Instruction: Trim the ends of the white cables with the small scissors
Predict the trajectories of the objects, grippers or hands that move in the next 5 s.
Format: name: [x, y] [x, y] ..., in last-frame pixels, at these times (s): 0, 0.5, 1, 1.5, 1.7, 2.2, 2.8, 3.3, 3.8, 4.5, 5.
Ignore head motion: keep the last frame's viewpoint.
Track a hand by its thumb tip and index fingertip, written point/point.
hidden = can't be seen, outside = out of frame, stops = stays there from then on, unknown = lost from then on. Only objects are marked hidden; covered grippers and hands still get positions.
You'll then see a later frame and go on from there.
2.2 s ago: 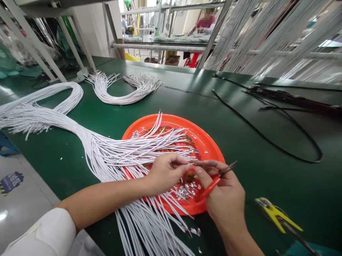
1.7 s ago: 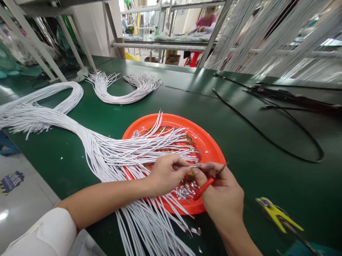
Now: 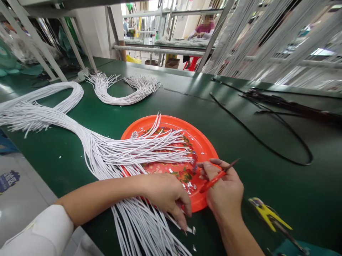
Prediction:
small red-handled scissors: [220, 175] [218, 176] [227, 180] [217, 182] [218, 180] [212, 179] [216, 184] [214, 179] [210, 179] [211, 179] [199, 183]
white cable: hidden [174, 152] [194, 166] [191, 168] [192, 169] [191, 168] [190, 168] [190, 168] [188, 172] [189, 169] [187, 164]
left hand: [189, 230]/[188, 221] [173, 156]/[172, 158] [188, 168]/[192, 167] [191, 169]/[194, 175] [192, 171]/[194, 175] [192, 173]/[200, 165] [189, 169]/[192, 171] [190, 170]/[190, 173] [189, 174]/[189, 180] [186, 170]/[191, 172] [186, 166]/[192, 167]
right hand: [205, 161]/[210, 162] [204, 161]/[209, 161] [209, 165]/[217, 165] [198, 167]/[206, 166] [201, 166]/[207, 166] [193, 168]/[201, 162] [197, 168]/[206, 166] [196, 165]/[203, 165] [193, 166]/[200, 165] [195, 165]/[202, 166] [181, 174]/[186, 170]

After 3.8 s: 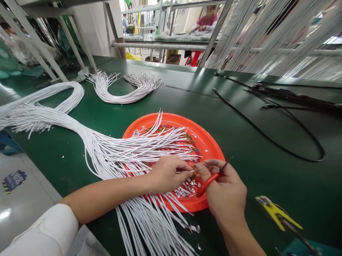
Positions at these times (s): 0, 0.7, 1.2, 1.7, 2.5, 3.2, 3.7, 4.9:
small red-handled scissors: [214, 177] [215, 177] [203, 182] [195, 180] [194, 182] [193, 182] [194, 180] [206, 179]
white cable: [192, 171] [192, 167] [190, 163] [191, 166] [190, 167] [191, 169] [192, 166] [192, 166]
left hand: [192, 173]/[193, 178] [189, 169]/[195, 170] [189, 164]/[195, 165] [190, 166]/[195, 168] [190, 168]/[191, 171] [189, 169]/[191, 174] [189, 167]/[190, 171] [190, 166]/[192, 170]
right hand: [197, 164]/[204, 164] [199, 163]/[206, 164] [184, 173]/[189, 169] [186, 173]/[189, 176] [186, 173]/[188, 178] [187, 174]/[188, 170] [186, 172]/[187, 175] [193, 167]/[200, 167]

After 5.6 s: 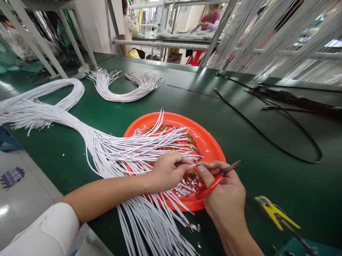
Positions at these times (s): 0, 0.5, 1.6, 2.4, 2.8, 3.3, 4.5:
small red-handled scissors: [219, 178] [213, 181] [212, 184] [216, 182] [219, 181] [206, 183] [209, 183]
left hand: [190, 166]/[192, 168] [192, 168]/[191, 169] [190, 166]/[194, 170] [190, 166]/[192, 171] [190, 165]/[193, 170] [189, 171]/[191, 176] [189, 167]/[194, 171]
right hand: [199, 165]/[209, 166] [198, 168]/[208, 170] [198, 170]/[210, 166] [199, 167]/[212, 171] [199, 167]/[213, 166] [197, 170]/[203, 171] [195, 169]/[200, 165]

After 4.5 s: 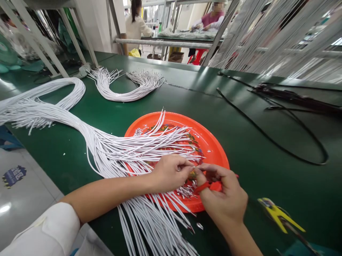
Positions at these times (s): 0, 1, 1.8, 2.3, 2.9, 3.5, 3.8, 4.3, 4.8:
small red-handled scissors: [212, 183] [221, 183] [226, 181] [224, 183] [227, 180] [220, 180] [220, 180] [222, 178] [217, 177]
left hand: [190, 168]/[196, 171] [197, 162]/[192, 172] [196, 169]/[196, 177] [197, 168]/[194, 177] [194, 164]/[196, 165] [192, 165]/[194, 165] stops
right hand: [197, 170]/[201, 166] [203, 168]/[212, 165] [204, 169]/[214, 169] [202, 172]/[214, 173] [205, 167]/[216, 166] [199, 168]/[211, 166] stops

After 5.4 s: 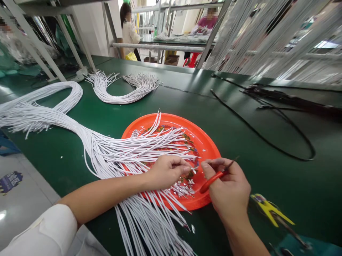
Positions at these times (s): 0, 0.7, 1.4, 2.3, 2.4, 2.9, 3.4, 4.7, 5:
small red-handled scissors: [219, 175] [202, 175] [200, 173] [206, 177] [202, 175] [197, 172] stops
white cable: [192, 169] [189, 163] [189, 162] [190, 160] [190, 160] [189, 160] stops
left hand: [189, 169]/[190, 173] [189, 163]/[189, 168] [186, 162]/[186, 168] [187, 162]/[187, 162] [187, 160]/[187, 161] [190, 163]/[189, 162] [189, 162]/[187, 161] [190, 160]/[185, 169] [189, 162]/[185, 171]
right hand: [204, 162]/[211, 164] [199, 173]/[194, 161] [201, 172]/[192, 160] [196, 165]/[200, 163] [193, 169]/[199, 163] [194, 171]/[195, 161] [197, 173]/[195, 162] [198, 172]/[195, 161] [194, 172]/[191, 162]

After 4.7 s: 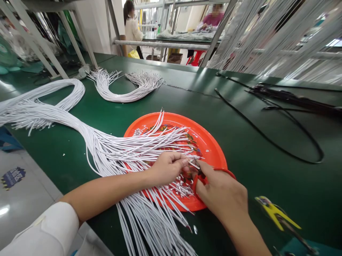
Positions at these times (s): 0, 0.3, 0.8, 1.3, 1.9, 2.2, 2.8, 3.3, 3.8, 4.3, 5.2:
small red-handled scissors: [203, 175] [201, 173] [202, 173] [214, 177] [228, 175] [227, 174] [218, 172] [230, 175] [231, 174] [222, 174] [225, 179]
white cable: [192, 164] [190, 161] [191, 161] [194, 164] [187, 179] [189, 189] hidden hidden hidden hidden hidden
white cable: hidden hidden hidden hidden hidden hidden hidden [193, 171] [191, 158] [197, 159] [200, 164]
left hand: [193, 160]/[188, 169] [193, 162]/[188, 171] [189, 162]/[187, 171] [192, 167]/[194, 171] [180, 182]/[182, 180] [189, 184]/[182, 187] [174, 239]/[171, 228] [187, 174]/[183, 166] [186, 159]/[187, 159] [188, 162]/[191, 164] [195, 166]/[203, 157]
right hand: [201, 172]/[198, 161] [196, 172]/[194, 162] [202, 174]/[196, 161] [195, 166]/[201, 158] [212, 160]/[218, 160] [212, 159]/[217, 160] [206, 159]/[211, 158] [217, 160]/[221, 159] [219, 159]/[223, 159] [204, 161]/[212, 159] [204, 165]/[215, 159]

